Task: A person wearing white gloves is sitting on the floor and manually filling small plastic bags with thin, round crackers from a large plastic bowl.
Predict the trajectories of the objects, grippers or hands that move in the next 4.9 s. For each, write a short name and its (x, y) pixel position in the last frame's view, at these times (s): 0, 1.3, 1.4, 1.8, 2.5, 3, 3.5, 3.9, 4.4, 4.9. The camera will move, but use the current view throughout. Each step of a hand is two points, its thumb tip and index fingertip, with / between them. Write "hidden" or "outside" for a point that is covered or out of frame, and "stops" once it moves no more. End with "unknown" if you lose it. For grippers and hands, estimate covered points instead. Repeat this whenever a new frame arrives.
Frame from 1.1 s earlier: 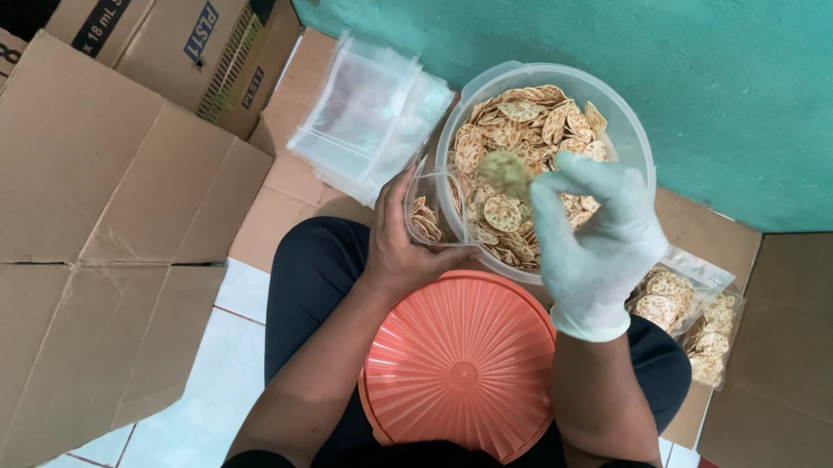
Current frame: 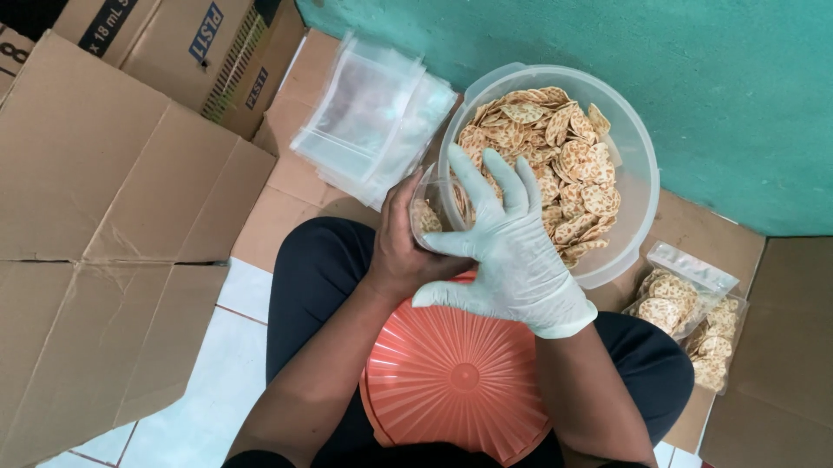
small clear plastic bag of crackers: (436, 213) (444, 215) (443, 216) (443, 218) (434, 217) (416, 219) (412, 214) (434, 216) stops
thin round pale cracker: (502, 216) (502, 216) (502, 216) (502, 216) (502, 216) (497, 208) (501, 193) (458, 196) (434, 208) hidden
left hand: (479, 256)/(417, 174) (477, 258)/(421, 172) (474, 258)/(422, 174) (475, 256)/(426, 178) (485, 259)/(426, 176) (449, 219)/(411, 209) (454, 243)/(387, 183) (474, 255)/(412, 163) (468, 258)/(421, 176) (470, 255)/(420, 176)
right hand: (415, 306)/(415, 233) (412, 294)/(428, 208) (416, 304)/(415, 221) (415, 282)/(432, 206) (492, 201)/(506, 159) (489, 218)/(487, 201) (533, 177)/(508, 167) (475, 270)/(463, 199) (409, 295)/(431, 203) (400, 281)/(430, 204)

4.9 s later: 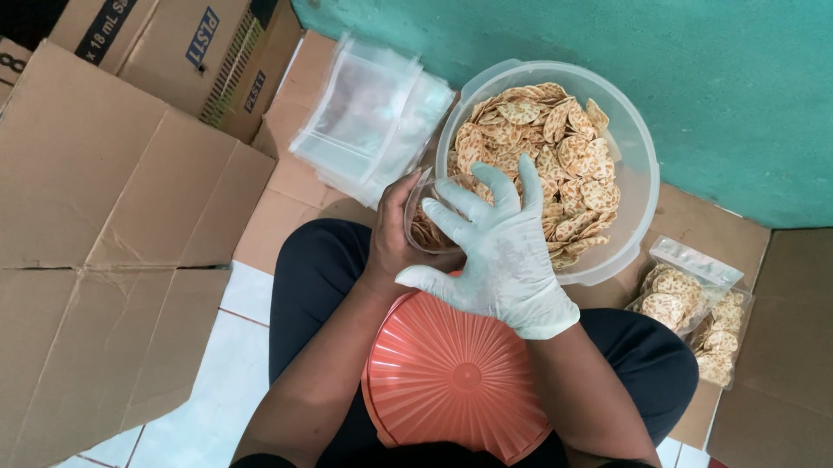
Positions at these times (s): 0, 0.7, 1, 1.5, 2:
left hand: (468, 254)/(417, 175) (463, 257)/(425, 184) (469, 254)/(420, 177) (474, 256)/(416, 174) (484, 261)/(419, 175)
right hand: (397, 281)/(426, 204) (398, 301)/(421, 224) (407, 273)/(432, 212) (431, 242)/(432, 221) (478, 212)/(484, 184)

